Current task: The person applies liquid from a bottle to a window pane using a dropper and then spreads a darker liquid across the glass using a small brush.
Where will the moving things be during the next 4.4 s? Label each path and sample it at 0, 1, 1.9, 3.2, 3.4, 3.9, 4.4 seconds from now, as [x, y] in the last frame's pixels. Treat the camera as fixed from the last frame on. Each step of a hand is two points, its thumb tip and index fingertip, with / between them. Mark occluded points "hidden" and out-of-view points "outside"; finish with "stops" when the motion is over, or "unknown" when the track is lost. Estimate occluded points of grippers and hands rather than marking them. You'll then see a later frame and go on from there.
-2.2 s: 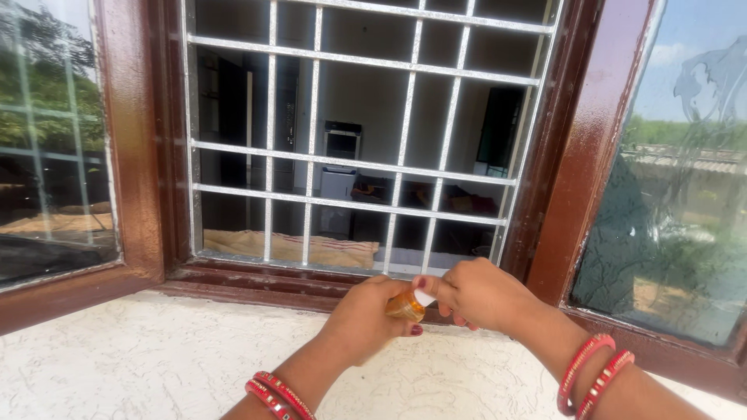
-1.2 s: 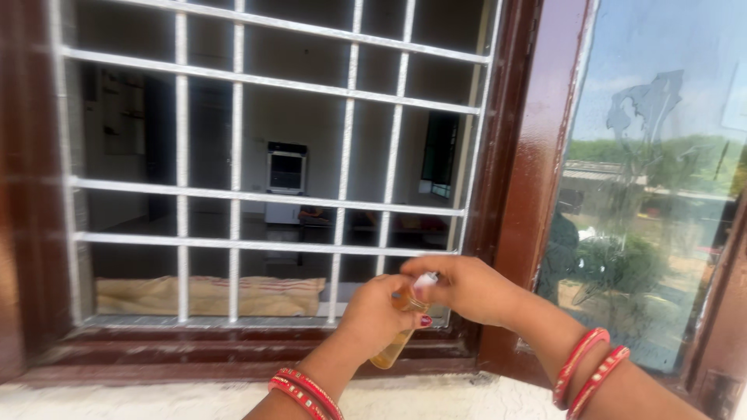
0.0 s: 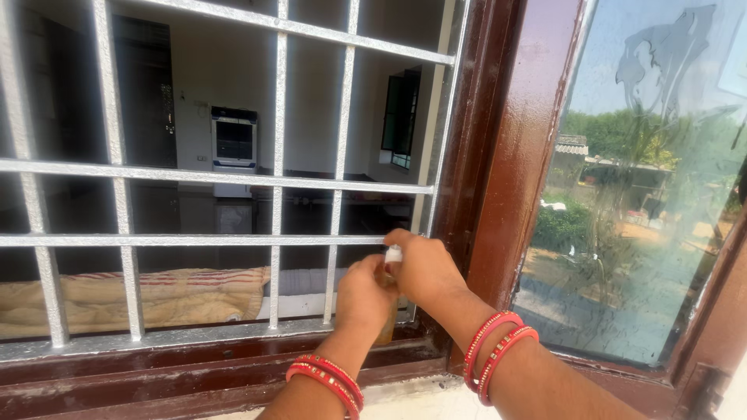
small amber bottle with white cap: [386, 297] [301, 234] stops
left hand: [400, 282]/[382, 259] [412, 414]/[377, 349] outside outside outside outside outside
right hand: [392, 267]/[389, 240] [413, 389]/[418, 344] outside outside outside outside outside

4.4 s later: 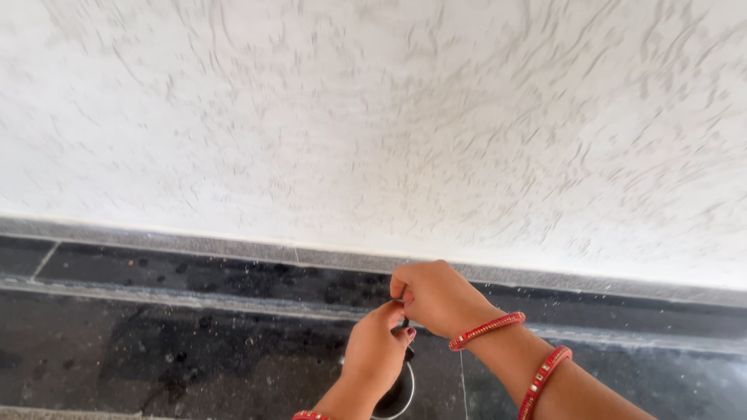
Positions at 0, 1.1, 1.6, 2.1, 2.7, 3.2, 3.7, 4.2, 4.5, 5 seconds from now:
black brush with thin pointed handle: [406, 327] outside hidden hidden hidden hidden hidden hidden hidden hidden
left hand: [409, 330]/[409, 314] [637, 31]/[579, 53] unknown
right hand: [410, 304]/[402, 301] outside unknown

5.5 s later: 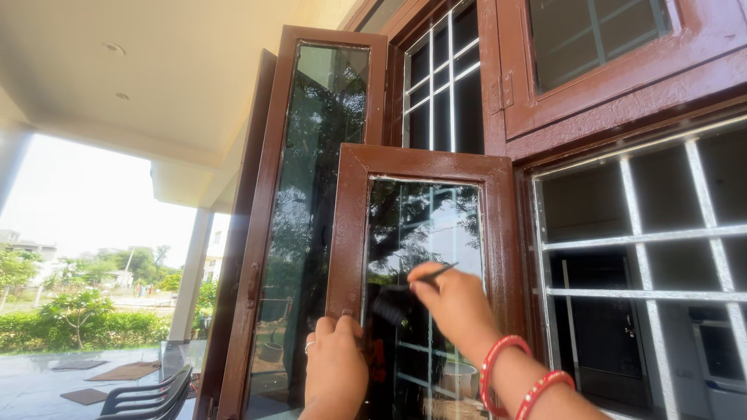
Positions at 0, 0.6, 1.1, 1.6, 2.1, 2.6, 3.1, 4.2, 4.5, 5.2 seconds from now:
black brush with thin pointed handle: [413, 286] [403, 253] [472, 239] [438, 189] [403, 194] [477, 196] [451, 239] [431, 224] [428, 275] [475, 279]
left hand: [354, 353]/[355, 333] [345, 310]/[356, 285] [344, 280]/[347, 241] [340, 256]/[348, 220] [338, 244]/[347, 208] [348, 255]/[354, 218] [349, 277]/[359, 240] [346, 283]/[358, 245] [345, 288]/[356, 250] [380, 318]/[396, 280]
right hand: [415, 295]/[410, 293] [404, 256]/[402, 253] [476, 234]/[475, 231] [439, 188]/[440, 186] [414, 187]/[415, 185] [481, 193]/[482, 192] [459, 236]/[458, 233] [441, 220]/[440, 217] [435, 262]/[432, 259] [473, 281]/[467, 279]

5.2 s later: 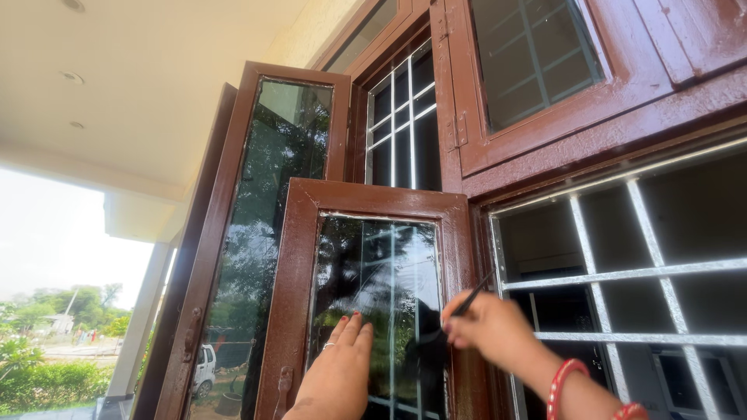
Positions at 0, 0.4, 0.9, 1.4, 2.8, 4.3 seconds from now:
black brush with thin pointed handle: [451, 321] [442, 296] [434, 395] [424, 332] [449, 295] [383, 252]
left hand: [346, 368]/[365, 322] [350, 377]/[367, 329] [353, 385]/[370, 335] [349, 378]/[367, 329] [309, 353]/[326, 305] [313, 313]/[326, 269]
right hand: [448, 324]/[442, 321] [444, 302]/[436, 292] [443, 410]/[430, 401] [426, 328]/[426, 324] [445, 293]/[449, 294] [386, 246]/[388, 245]

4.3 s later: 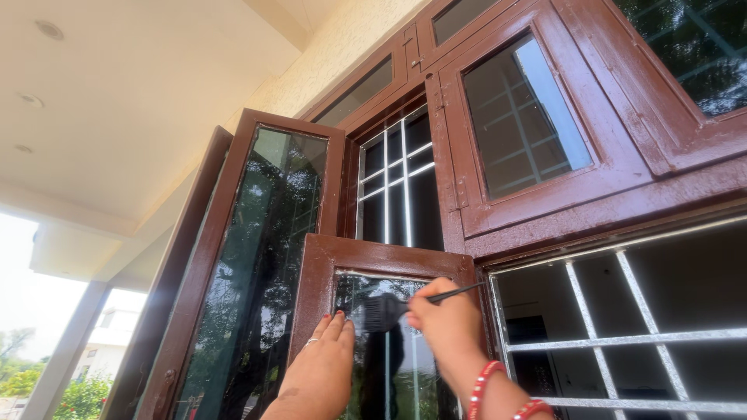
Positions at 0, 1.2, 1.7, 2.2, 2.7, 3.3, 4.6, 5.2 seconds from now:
black brush with thin pointed handle: [409, 306] [369, 318] [394, 370] outside [432, 359] [460, 399] outside [502, 396]
left hand: [333, 366]/[346, 320] [304, 394]/[317, 343] outside/[325, 379] outside/[328, 393] outside/[344, 416] outside outside outside
right hand: [411, 300]/[413, 299] [366, 325]/[362, 317] [390, 387]/[379, 378] outside [432, 371]/[425, 362] [460, 412]/[452, 403] outside [500, 396]/[495, 388]

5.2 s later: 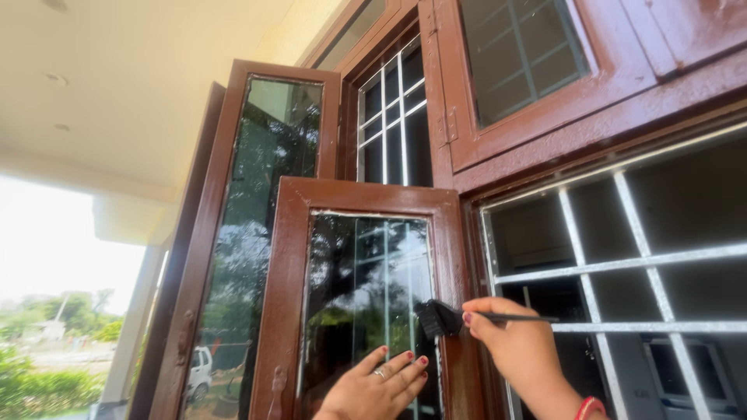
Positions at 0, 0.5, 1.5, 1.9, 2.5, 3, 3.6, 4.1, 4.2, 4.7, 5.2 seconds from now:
black brush with thin pointed handle: [469, 316] [452, 276] [399, 249] [347, 343] outside [450, 408] outside outside outside outside outside
left hand: [416, 411]/[429, 360] [404, 362]/[409, 304] [310, 322]/[318, 280] [296, 359]/[307, 309] outside/[315, 386] outside outside outside outside outside outside
right hand: [466, 316]/[463, 309] [455, 279]/[452, 269] [395, 253]/[393, 242] [350, 352]/[343, 339] outside [448, 414]/[442, 402] outside outside outside outside outside

